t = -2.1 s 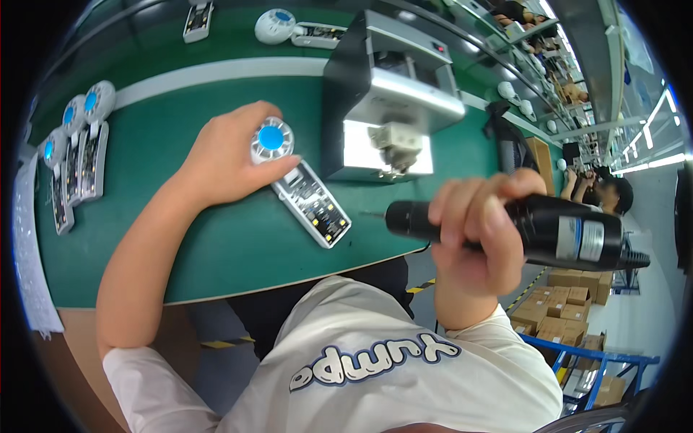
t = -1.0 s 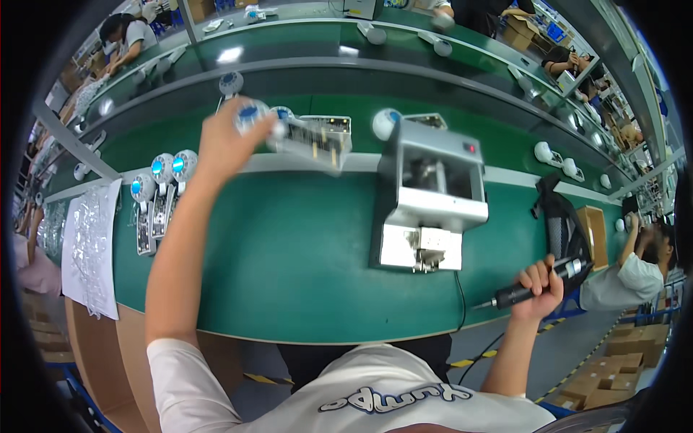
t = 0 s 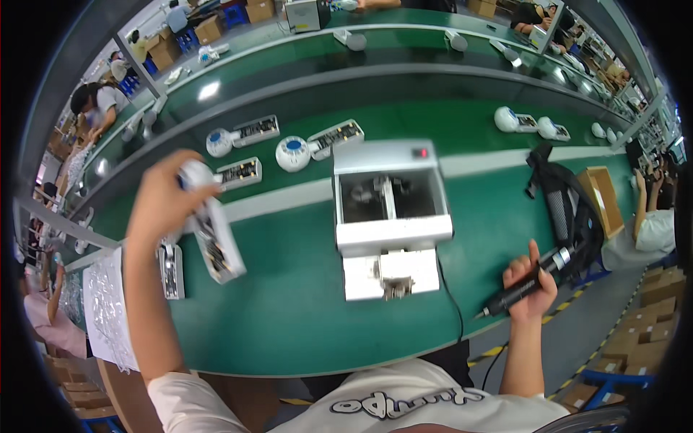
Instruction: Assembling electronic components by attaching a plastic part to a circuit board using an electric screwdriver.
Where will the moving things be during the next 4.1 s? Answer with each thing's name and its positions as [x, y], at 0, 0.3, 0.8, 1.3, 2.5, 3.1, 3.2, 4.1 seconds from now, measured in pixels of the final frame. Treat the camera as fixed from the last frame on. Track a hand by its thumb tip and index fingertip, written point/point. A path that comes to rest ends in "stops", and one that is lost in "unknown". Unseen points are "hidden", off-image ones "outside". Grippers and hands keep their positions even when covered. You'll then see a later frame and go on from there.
black electric screwdriver: [526, 284] [527, 297] [524, 288] [530, 286] [521, 287] [546, 333] [515, 344] [409, 325]
white handheld fan with exposed circuit board: [210, 222] [295, 288] [298, 280] [298, 280] [298, 280] [343, 315] stops
left hand: [212, 190]/[199, 163] [282, 246]/[264, 226] [384, 340]/[384, 334] [367, 337]/[371, 330] [281, 203]/[277, 188] [329, 313]/[323, 267] [331, 313]/[324, 268] [332, 306]/[326, 266]
right hand: [541, 270]/[530, 237] [542, 288]/[536, 269] [543, 267]/[540, 256] [543, 271]/[540, 258] [538, 269]/[534, 258] [538, 326]/[559, 293] [489, 322]/[519, 287] [362, 312]/[378, 276]

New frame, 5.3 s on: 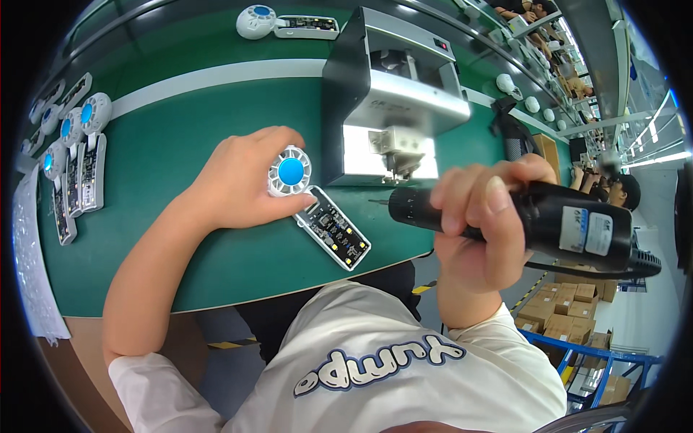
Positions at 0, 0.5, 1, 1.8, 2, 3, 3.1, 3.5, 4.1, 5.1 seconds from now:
black electric screwdriver: [511, 220] [539, 197] [536, 195] [518, 188] [484, 194] [533, 197] [557, 193] [516, 213] [433, 200] [499, 222]
white handheld fan with exposed circuit board: [316, 208] [316, 210] [316, 211] [316, 211] [314, 211] [313, 216] [314, 211] [313, 213] [308, 213] [305, 196]
right hand: [502, 200]/[527, 156] [522, 164]/[544, 120] [518, 162]/[540, 121] [487, 164]/[498, 115] [457, 172]/[472, 110] [486, 175]/[509, 128] [542, 164]/[562, 130] [491, 183]/[515, 139] [364, 196]/[384, 147] [463, 200]/[480, 164]

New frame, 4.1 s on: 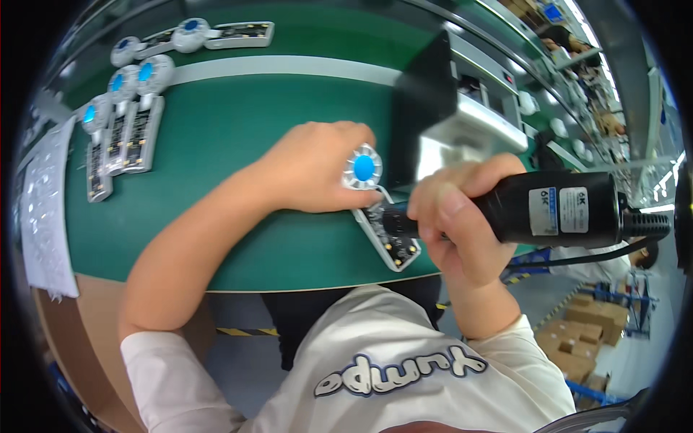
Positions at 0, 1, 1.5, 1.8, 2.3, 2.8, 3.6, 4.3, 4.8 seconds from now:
black electric screwdriver: [504, 211] [544, 239] [525, 228] [574, 218] [525, 265] [511, 221] [520, 236] [583, 231] [549, 235]
white handheld fan with exposed circuit board: [377, 209] [381, 193] [379, 197] [381, 196] [371, 197] [374, 191] [214, 0] stops
white handheld fan with exposed circuit board: [147, 114] [147, 114] [147, 114] [147, 114] [147, 114] [147, 114] [147, 114] [358, 201] [376, 221]
left hand: [369, 193]/[362, 148] [347, 176]/[347, 130] [353, 182]/[348, 136] [352, 176]/[349, 131] [352, 176]/[348, 135] [348, 173]/[342, 128] [199, 40]/[184, 5] [360, 182]/[355, 135] [368, 206]/[367, 159]
right hand: [447, 199]/[470, 160] [518, 217]/[535, 187] [468, 218]/[493, 193] [566, 186]/[584, 166] [491, 247]/[520, 221] [443, 221]/[458, 192] [529, 229]/[528, 215] [585, 224]/[587, 204] [514, 208]/[535, 176]

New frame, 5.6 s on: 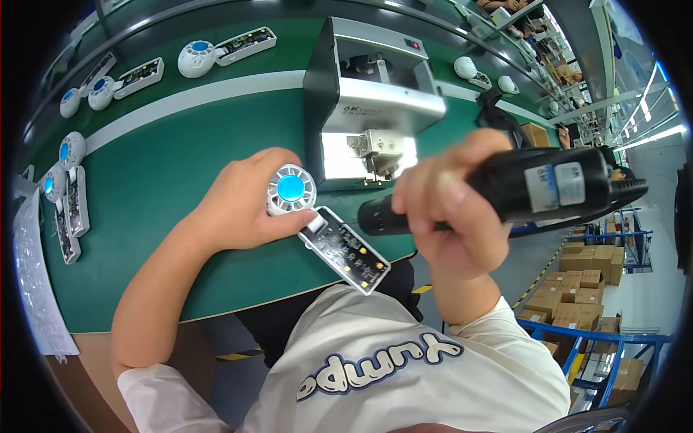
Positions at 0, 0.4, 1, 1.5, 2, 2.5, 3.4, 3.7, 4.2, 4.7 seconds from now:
black electric screwdriver: [487, 195] [508, 183] [418, 218] [473, 202] [502, 213] [465, 228] [468, 248] [448, 256] [497, 196] [468, 198]
white handheld fan with exposed circuit board: [324, 229] [306, 220] [299, 221] [299, 223] [297, 208] [293, 206] [291, 209] [286, 214] [277, 212] [211, 36]
left hand: [305, 215]/[294, 171] [296, 207]/[287, 165] [298, 206]/[287, 160] [293, 206]/[283, 163] [282, 188]/[271, 147] [282, 184]/[270, 145] [279, 187]/[271, 145] [279, 189]/[269, 149] [262, 190]/[246, 149] [203, 30]/[173, 30]
right hand: [430, 193]/[457, 151] [486, 158]/[502, 118] [372, 214]/[390, 163] [451, 193]/[468, 144] [477, 194]/[492, 151] [411, 218]/[435, 187] [428, 243]/[450, 187] [395, 255]/[422, 213] [517, 180]/[508, 156] [479, 184]/[476, 178]

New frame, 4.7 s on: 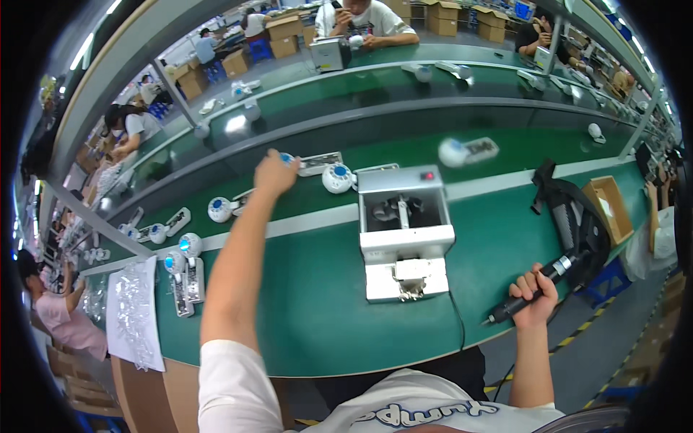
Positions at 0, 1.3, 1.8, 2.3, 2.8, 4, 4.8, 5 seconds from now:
black electric screwdriver: [531, 289] [494, 304] [440, 313] [433, 297] [479, 291] [469, 325] [407, 314] [398, 310]
white handheld fan with exposed circuit board: [304, 166] [259, 208] stops
white handheld fan with exposed circuit board: [193, 267] [342, 327] [346, 313] [346, 309] [353, 315] [348, 318] [344, 307] [341, 307]
left hand: [298, 159]/[274, 156] [357, 316]/[354, 277] [373, 307]/[369, 272] [379, 304]/[374, 271] [374, 304]/[369, 274] [369, 300]/[364, 270] [377, 290]/[371, 261] [377, 290]/[370, 260]
right hand: [541, 273]/[538, 268] [465, 276]/[482, 256] [410, 303]/[429, 275] [395, 294]/[408, 271] [461, 263]/[476, 237] [448, 316]/[463, 296] [392, 306]/[396, 273] [383, 302]/[386, 271]

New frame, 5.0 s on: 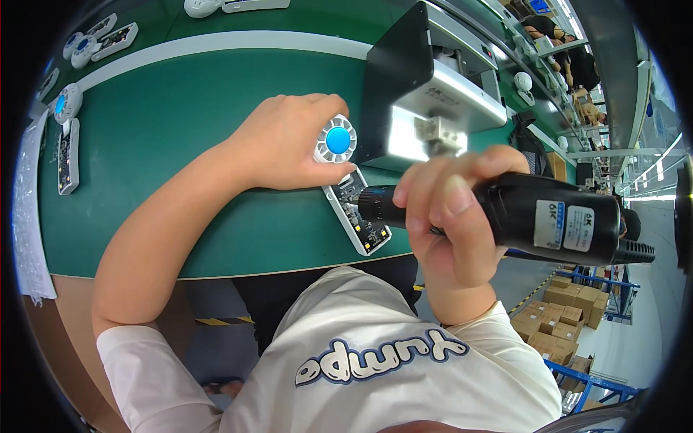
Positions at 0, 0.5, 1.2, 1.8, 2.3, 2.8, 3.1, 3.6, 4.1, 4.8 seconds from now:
black electric screwdriver: [493, 213] [490, 190] [541, 262] [508, 275] [538, 232] [492, 218] [491, 213] [571, 238] [553, 235] [507, 211]
white handheld fan with exposed circuit board: [349, 187] [348, 203] [350, 197] [342, 192] [364, 193] outside stops
white handheld fan with exposed circuit board: [67, 139] [67, 139] [67, 139] [67, 139] [67, 139] [67, 139] [67, 168] [377, 199] [342, 206] [342, 205]
left hand: [341, 166]/[337, 120] [339, 171]/[329, 128] [324, 155]/[312, 110] [317, 153]/[309, 110] [317, 157]/[309, 109] [199, 7]/[155, 13] [75, 113]/[58, 105] [329, 177]/[328, 122] [320, 184]/[321, 137] [321, 187]/[327, 136]
right hand: [454, 191]/[478, 140] [416, 179]/[430, 129] [527, 250]/[546, 202] [475, 270]/[500, 227] [532, 228]/[537, 192] [511, 200]/[510, 197] [502, 202]/[500, 191] [572, 233]/[575, 220] [538, 211]/[558, 163] [477, 184]/[493, 140]

